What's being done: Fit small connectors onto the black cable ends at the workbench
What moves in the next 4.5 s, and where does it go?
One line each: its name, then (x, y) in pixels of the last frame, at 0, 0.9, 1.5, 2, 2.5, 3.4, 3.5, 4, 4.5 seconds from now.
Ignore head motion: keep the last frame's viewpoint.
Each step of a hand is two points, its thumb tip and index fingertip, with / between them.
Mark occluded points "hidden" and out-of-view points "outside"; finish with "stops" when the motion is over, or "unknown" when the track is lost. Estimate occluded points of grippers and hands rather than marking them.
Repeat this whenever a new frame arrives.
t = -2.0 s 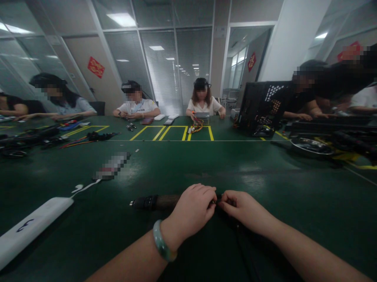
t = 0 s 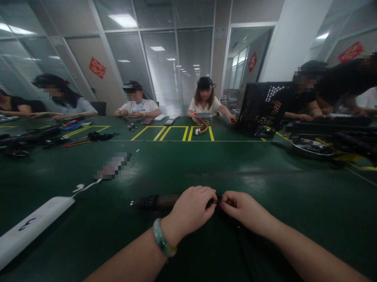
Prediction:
black cable with small metal connector: (217, 202) (216, 202) (216, 203) (216, 204) (211, 201) (205, 199) (206, 198) stops
left hand: (214, 205)/(216, 202) (213, 206)/(215, 202) (214, 207)/(215, 202) (213, 207)/(214, 205) (208, 205)/(210, 202) (202, 206)/(203, 194) (202, 204)/(203, 194) (204, 200)/(205, 196) (205, 199)/(205, 198)
right hand: (223, 205)/(225, 210) (222, 204)/(224, 209) (221, 204)/(224, 210) (220, 204)/(223, 210) (214, 202)/(218, 207) (211, 201)/(214, 204) (211, 202)/(213, 204) (211, 199)/(215, 203) (210, 198)/(213, 201)

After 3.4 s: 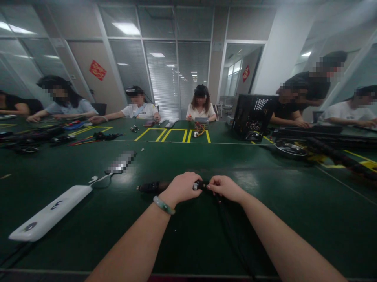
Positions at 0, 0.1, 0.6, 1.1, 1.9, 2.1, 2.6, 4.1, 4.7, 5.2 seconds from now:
left hand: (201, 191)/(202, 182) (201, 190)/(202, 182) (203, 186)/(203, 184) (204, 185)/(204, 185) (204, 185)/(205, 186) (204, 186)/(204, 185) (203, 185)/(204, 184) stops
right hand: (208, 187)/(211, 190) (208, 188)/(210, 190) (208, 185)/(211, 189) (207, 185)/(210, 188) (206, 184)/(209, 189) (207, 186)/(209, 190) (208, 183)/(209, 187) (209, 181)/(210, 184) stops

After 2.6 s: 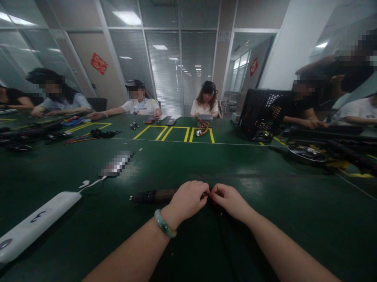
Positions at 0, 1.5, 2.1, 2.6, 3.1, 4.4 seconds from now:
left hand: (206, 196)/(207, 196) (208, 193)/(209, 188) (208, 192)/(208, 189) stops

